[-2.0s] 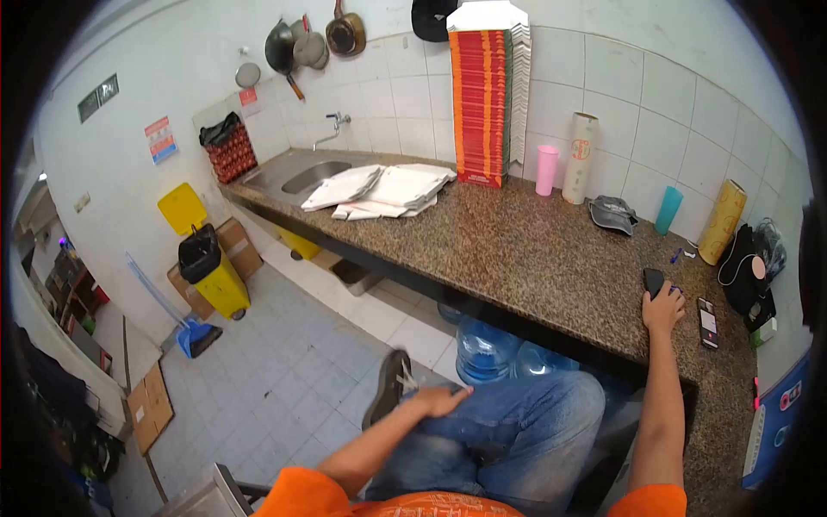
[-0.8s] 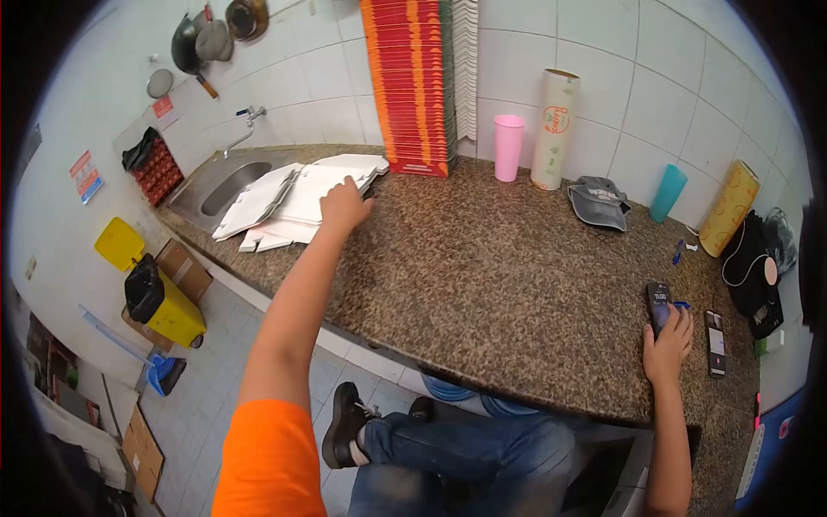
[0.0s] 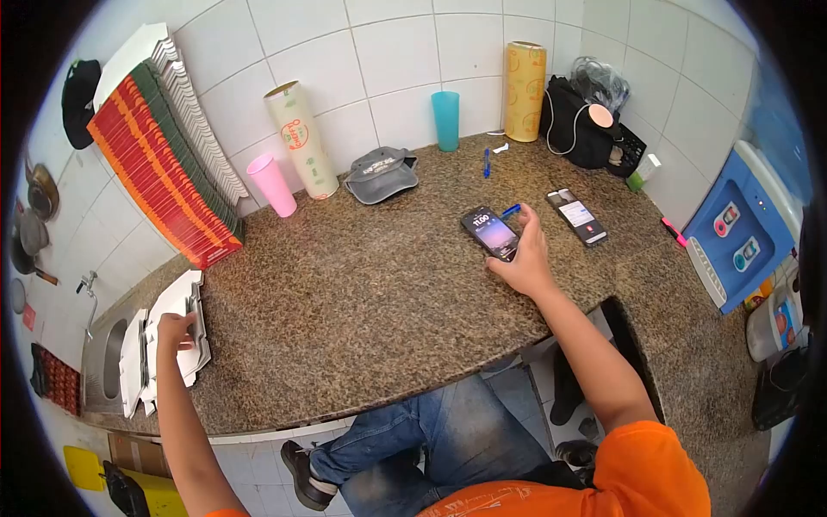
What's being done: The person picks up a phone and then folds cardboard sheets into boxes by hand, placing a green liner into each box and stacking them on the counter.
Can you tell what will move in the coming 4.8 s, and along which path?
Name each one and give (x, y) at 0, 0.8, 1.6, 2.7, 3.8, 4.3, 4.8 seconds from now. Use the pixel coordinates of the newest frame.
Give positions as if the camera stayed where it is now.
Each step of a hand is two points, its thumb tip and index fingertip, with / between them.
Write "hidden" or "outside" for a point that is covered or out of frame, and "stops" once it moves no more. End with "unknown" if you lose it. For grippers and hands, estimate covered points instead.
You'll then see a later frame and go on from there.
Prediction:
black smartphone: (491, 233) (505, 217) (513, 213) (514, 212) (522, 223) stops
red and green cardboard box: (178, 321) (187, 340) (226, 347) (219, 348) (221, 350) (214, 357) (136, 365)
left hand: (191, 316)/(186, 324) (173, 338)/(183, 341) (245, 336)/(249, 346) (248, 334)/(250, 343) (243, 346)/(246, 347) (247, 346)/(240, 341) (116, 390)/(118, 373)
right hand: (493, 256)/(526, 205) (491, 251)/(525, 210) (519, 226)/(519, 198) (507, 235)/(535, 210) (446, 451)/(439, 409) (409, 458)/(381, 420) (373, 474)/(348, 448)

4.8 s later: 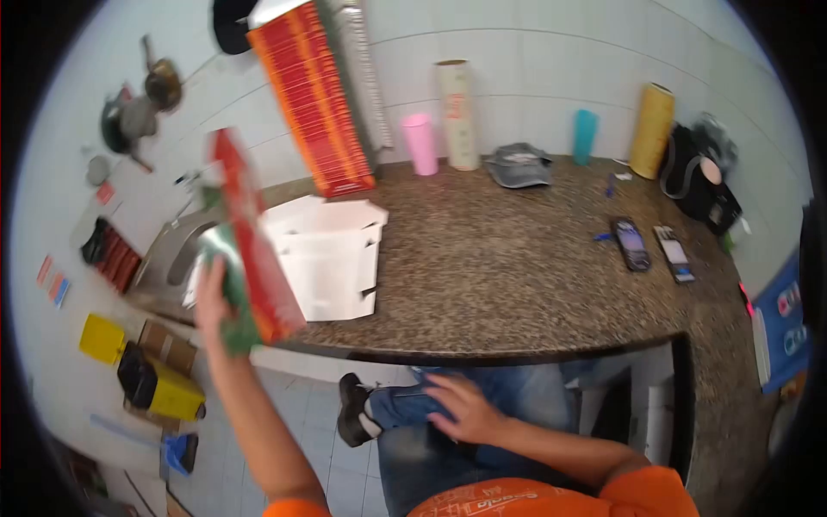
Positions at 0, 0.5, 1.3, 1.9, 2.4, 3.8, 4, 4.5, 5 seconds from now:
red and green cardboard box: (248, 246) (284, 430) (486, 313) (515, 364) (529, 356) (375, 373) (440, 337) (437, 374) (432, 353)
left hand: (219, 257)/(228, 244) (316, 416)/(310, 384) (430, 394)/(434, 372) (449, 422)/(395, 377) (409, 421)/(245, 363) (367, 420)/(352, 391) (436, 425)/(446, 420) (430, 427)/(402, 387) (459, 437)/(376, 398)
right hand: (435, 425)/(428, 389) (379, 457)/(358, 415) (504, 384)/(489, 341) (506, 400)/(511, 370) (554, 412)/(581, 318) (450, 440)/(457, 429) (471, 468)/(475, 419) (472, 430)/(480, 411) (488, 457)/(462, 406)

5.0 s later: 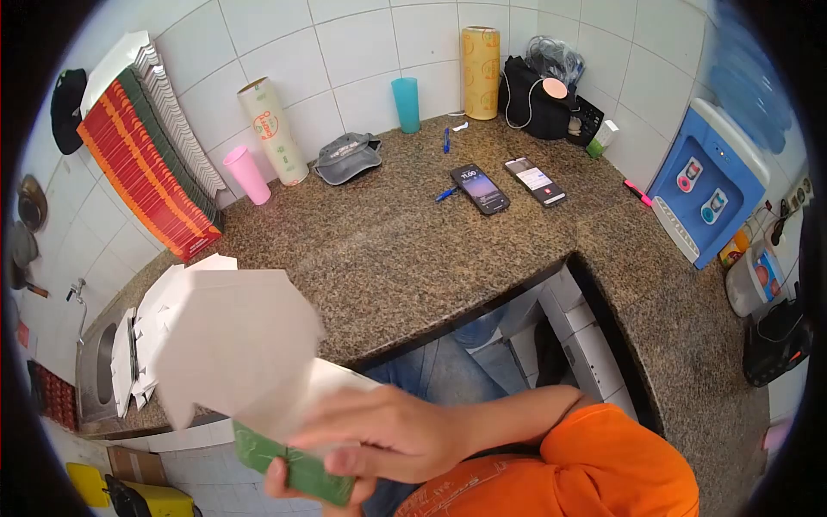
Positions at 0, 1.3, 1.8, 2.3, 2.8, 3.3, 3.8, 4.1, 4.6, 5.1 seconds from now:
red and green cardboard box: (271, 388) (306, 330) (364, 269) stops
red and green cardboard box: (187, 275) (187, 275) (192, 336) (175, 333) (142, 457) (136, 430) (141, 476) (186, 419) (156, 450) (230, 500)
red and green cardboard box: hidden hidden hidden hidden hidden hidden (181, 409) (203, 444) (241, 492) (241, 492)
left hand: (352, 452)/(264, 442) (352, 434)/(240, 387) (239, 312)/(218, 316) (164, 329)/(175, 328) (215, 457)/(197, 419) (212, 454)/(202, 438) (159, 473)/(165, 454) (188, 387)/(195, 378) (191, 432)/(195, 421) (286, 500)/(289, 487)
right hand: (335, 479)/(294, 435) (373, 287)/(355, 287) (407, 250)/(414, 242) (294, 405)/(274, 370) (218, 470)/(213, 459) (199, 393)/(207, 393) (234, 502)/(174, 475) (229, 413)/(198, 398) (224, 449)/(197, 431) (277, 474)/(253, 455)

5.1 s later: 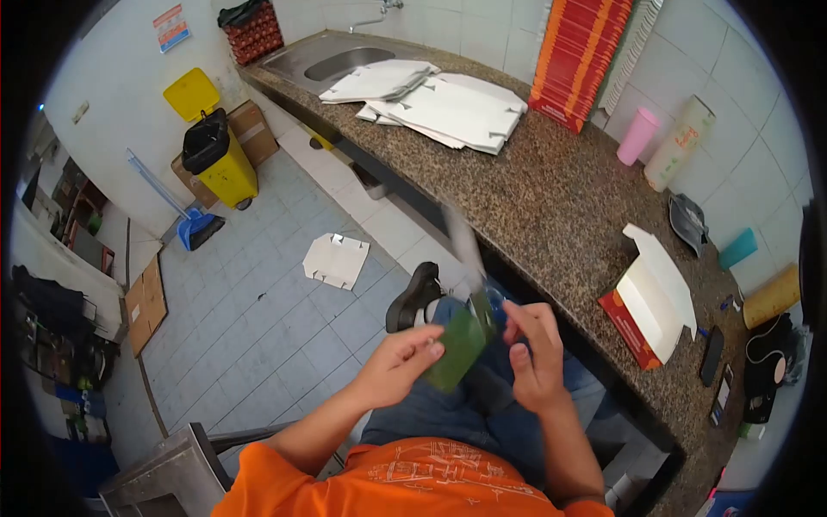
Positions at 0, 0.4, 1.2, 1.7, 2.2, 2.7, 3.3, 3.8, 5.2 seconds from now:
red and green cardboard box: (465, 317) (485, 356) (474, 286) (477, 310) (513, 317) (536, 329) (571, 303) (648, 356) (695, 294)
left hand: (438, 349)/(453, 343) (440, 373)/(432, 338) (402, 324)/(421, 296) (429, 333)/(443, 320) (492, 376)/(498, 363) (493, 378)/(515, 318) (518, 403)/(512, 345) (534, 436)/(567, 338) (626, 304)/(629, 290)
right hand: (508, 345)/(507, 306) (473, 360)/(486, 338) (459, 396)/(487, 368) (483, 395)/(495, 384) (495, 382)/(516, 364) (517, 389)/(531, 372) (569, 386)/(600, 330) (637, 366)/(650, 342) (684, 321)/(695, 323)

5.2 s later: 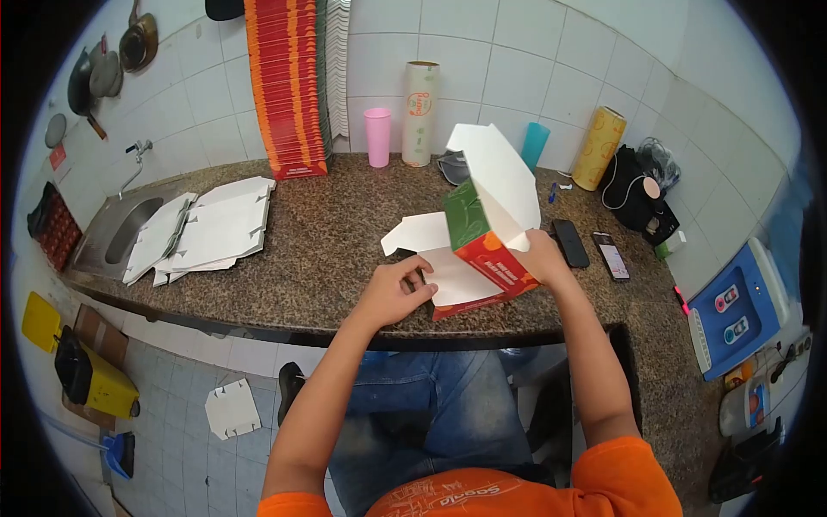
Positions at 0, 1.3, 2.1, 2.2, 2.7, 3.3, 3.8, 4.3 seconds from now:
red and green cardboard box: (455, 274) (476, 301) (477, 307) (478, 308) (471, 294) stops
red and green cardboard box: (494, 226) (475, 252) (473, 256) (473, 256) (464, 253) stops
red and green cardboard box: (233, 408) (233, 408) (233, 408) (233, 408) (233, 408) (233, 408) (233, 408) (191, 428)
left hand: (432, 289)/(427, 277) (427, 288)/(425, 272) (448, 285)/(435, 261) (449, 284)/(432, 260) (285, 417)/(276, 415) (270, 430)/(272, 436) (256, 429)/(252, 424) (233, 448)/(229, 441)
right hand: (506, 251)/(522, 241) (514, 260)/(522, 245) (502, 261)/(516, 255) (497, 257)/(517, 252) (445, 307)/(448, 285) (379, 409)/(374, 382) (342, 397)/(344, 373) (258, 442)/(236, 421)

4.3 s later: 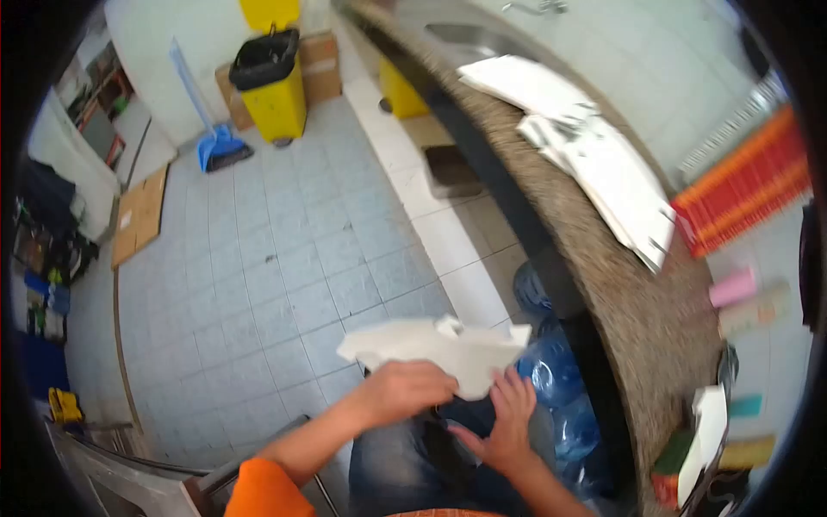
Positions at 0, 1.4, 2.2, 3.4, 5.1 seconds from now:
red and green cardboard box: (437, 352) (557, 480) (506, 463) (522, 442) (702, 500)
left hand: (435, 397)/(446, 393) outside outside outside/(573, 502) unknown
right hand: (467, 418)/(486, 391) outside (602, 478)/(613, 437) outside (708, 493)/(708, 484)

